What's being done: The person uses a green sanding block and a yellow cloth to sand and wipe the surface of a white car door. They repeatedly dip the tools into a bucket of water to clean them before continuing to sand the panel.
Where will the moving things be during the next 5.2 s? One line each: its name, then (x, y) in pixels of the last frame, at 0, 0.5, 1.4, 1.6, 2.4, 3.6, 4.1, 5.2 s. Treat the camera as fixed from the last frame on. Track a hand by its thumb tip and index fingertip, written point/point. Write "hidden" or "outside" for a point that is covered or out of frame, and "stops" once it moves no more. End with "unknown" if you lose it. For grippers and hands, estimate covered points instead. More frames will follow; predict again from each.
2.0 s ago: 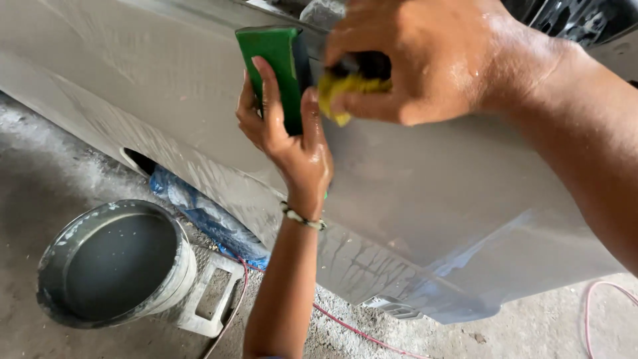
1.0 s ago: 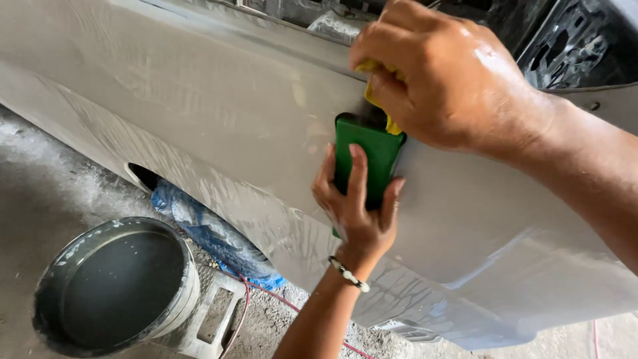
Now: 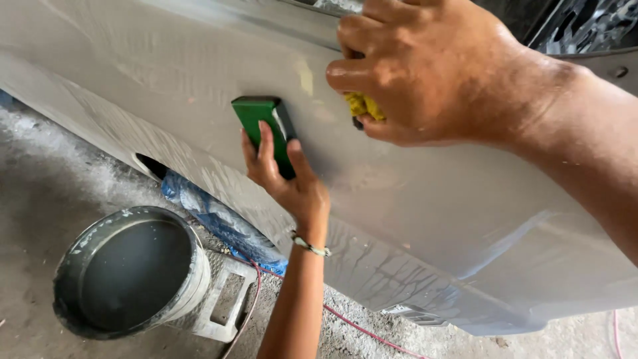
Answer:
green sanding block: (269, 135) (324, 176) (412, 189) (311, 108) (382, 142) (377, 110) (384, 131) (370, 167)
yellow and black cloth: (363, 107) (349, 53) (336, 53) (338, 50) (474, 98) (472, 16) (449, 47) (424, 78)
left hand: (311, 153)/(282, 136) (354, 189)/(329, 172) (418, 191)/(393, 165) (362, 130)/(330, 110) (421, 158)/(394, 135) (434, 143)/(400, 121) (426, 157)/(396, 138) (399, 178)/(378, 160)
right hand: (371, 114)/(364, 79) (360, 80)/(352, 64) (343, 59)/(334, 41) (342, 59)/(338, 49) (457, 102)/(479, 76) (449, 50)/(474, 16) (444, 62)/(466, 27) (414, 102)/(421, 64)

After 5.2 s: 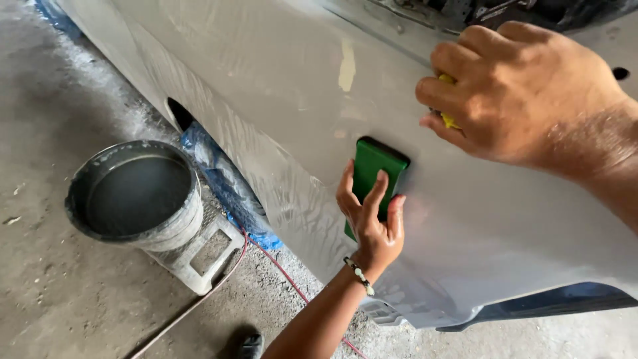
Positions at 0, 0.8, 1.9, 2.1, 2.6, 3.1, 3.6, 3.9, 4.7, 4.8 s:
green sanding block: (377, 179) (333, 173) (347, 190) (343, 186) (256, 101) (266, 103) (284, 129) (259, 80) (228, 70) (245, 87)
yellow and black cloth: (447, 105) (376, 86) (328, 98) (322, 92) (304, 75) (277, 49) (281, 57) (266, 42) (242, 43) (248, 53)
left hand: (403, 198)/(386, 174) (359, 192)/(339, 168) (369, 209)/(352, 185) (366, 206)/(350, 183) (292, 122)/(270, 101) (290, 122)/(269, 100) (305, 141)/(288, 118) (292, 97)/(270, 73) (260, 84)/(236, 64) (274, 102)/(249, 80)
right hand: (431, 125)/(447, 91) (360, 117)/(348, 83) (319, 88)/(331, 78) (310, 91)/(321, 77) (287, 70)/(296, 57) (286, 66)/(271, 36) (284, 65)/(281, 51) (271, 38)/(278, 30) (252, 42)/(251, 28) (243, 50)/(248, 25)

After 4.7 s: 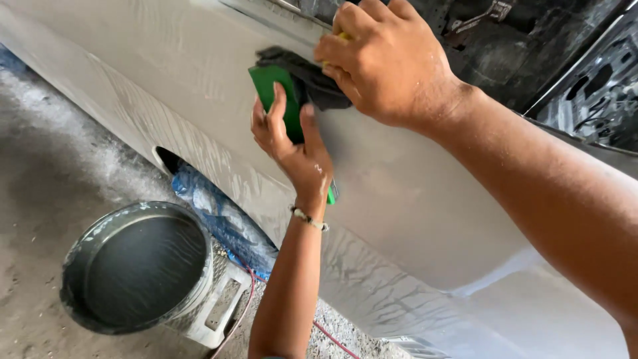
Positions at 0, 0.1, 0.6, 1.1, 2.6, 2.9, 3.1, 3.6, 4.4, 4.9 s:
green sanding block: (285, 110) (307, 128) (341, 185) (330, 187) (316, 198) (369, 225) (270, 186) (264, 173) (278, 179) (224, 124)
yellow and black cloth: (317, 80) (325, 92) (345, 119) (317, 104) (273, 103) (268, 103) (251, 103) (274, 120) (365, 116) (209, 69)
left hand: (324, 124)/(294, 101) (343, 144)/(313, 121) (353, 183)/(330, 164) (339, 189)/(315, 170) (346, 208)/(309, 185) (391, 241)/(364, 215) (307, 193)/(271, 173) (290, 179)/(256, 159) (310, 194)/(283, 170) (258, 140)/(227, 116)
right hand: (329, 78)/(331, 62) (321, 90)/(327, 59) (341, 128)/(315, 77) (317, 90)/(312, 72) (271, 80)/(266, 59) (264, 80)/(264, 61) (250, 82)/(251, 61) (281, 140)/(255, 90) (271, 120)/(279, 113) (214, 74)/(228, 63)

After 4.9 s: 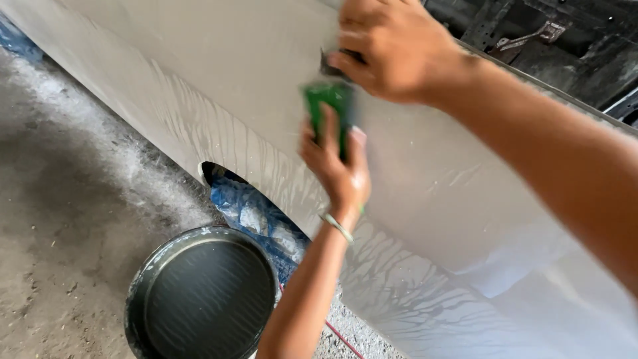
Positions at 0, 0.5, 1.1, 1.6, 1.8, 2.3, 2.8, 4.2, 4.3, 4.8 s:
green sanding block: (331, 122) (308, 63) (367, 136) (337, 144) (315, 135) (344, 153) (369, 169) (312, 136) (311, 134) (394, 178)
yellow and black cloth: (339, 62) (436, 74) (377, 68) (375, 70) (385, 87) (371, 83) (358, 68) (368, 66) (367, 67) (372, 72)
left hand: (365, 140)/(335, 113) (355, 83)/(324, 55) (386, 139)/(364, 103) (352, 147)/(326, 121) (345, 151)/(318, 128) (368, 157)/(343, 133) (386, 171)/(363, 146) (342, 149)/(316, 131) (341, 148)/(314, 131) (406, 189)/(385, 165)
right hand: (345, 67)/(361, 56) (441, 101)/(428, 83) (389, 88)/(380, 68) (375, 87)/(375, 64) (388, 111)/(383, 83) (384, 102)/(371, 83) (363, 84)/(356, 64) (372, 87)/(371, 67) stops

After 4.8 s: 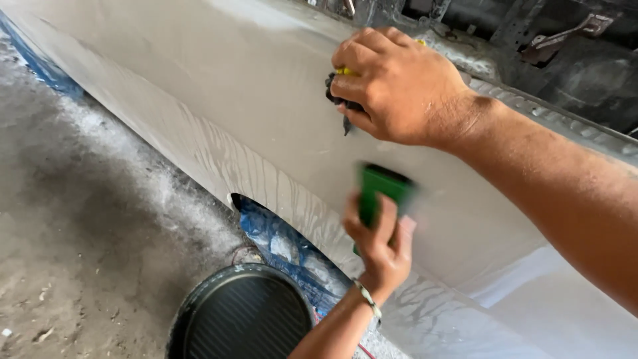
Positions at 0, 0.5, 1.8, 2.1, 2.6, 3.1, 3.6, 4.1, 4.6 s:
green sanding block: (382, 199) (382, 188) (366, 167) (340, 164) (300, 170) (267, 135) (342, 184) (398, 239) (404, 229)
yellow and black cloth: (341, 92) (341, 91) (404, 54) (366, 75) (277, 107) (273, 100) (284, 112) (294, 110) (292, 113)
left hand: (397, 211)/(371, 186) (410, 213)/(390, 186) (400, 180)/(365, 161) (366, 176)/(336, 155) (326, 179)/(297, 156) (301, 153)/(269, 130) (349, 184)/(324, 163) (420, 263)/(410, 241) (425, 243)/(404, 219)
right hand: (345, 112)/(342, 89) (343, 117)/(346, 91) (414, 64)/(411, 58) (361, 83)/(355, 65) (286, 122)/(280, 107) (277, 117)/(275, 104) (296, 120)/(280, 102) (297, 118)/(291, 105) (298, 124)/(293, 110)

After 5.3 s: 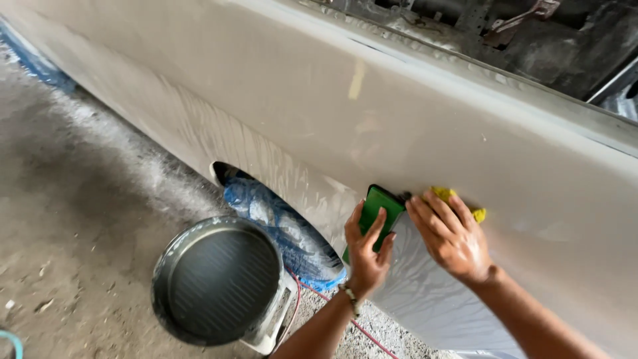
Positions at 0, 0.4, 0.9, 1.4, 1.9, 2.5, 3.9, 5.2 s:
green sanding block: (376, 217) (392, 256) (297, 284) (274, 268) (279, 277) (260, 183) (226, 73) (186, 29)
yellow and black cloth: (451, 201) (412, 272) (325, 291) (295, 288) (242, 283) (271, 92) (226, 43) (226, 53)
left hand: (393, 234)/(382, 209) (396, 242)/(383, 221) (302, 254)/(298, 253) (282, 273)/(267, 260) (280, 274)/(279, 272) (268, 166)/(258, 145) (254, 87)/(224, 60) (221, 49)/(192, 22)
right hand: (425, 228)/(409, 204) (415, 255)/(408, 241) (318, 261)/(313, 255) (284, 296)/(288, 280) (232, 287)/(239, 277) (262, 105)/(264, 84) (225, 32)/(197, 11) (235, 32)/(221, 25)

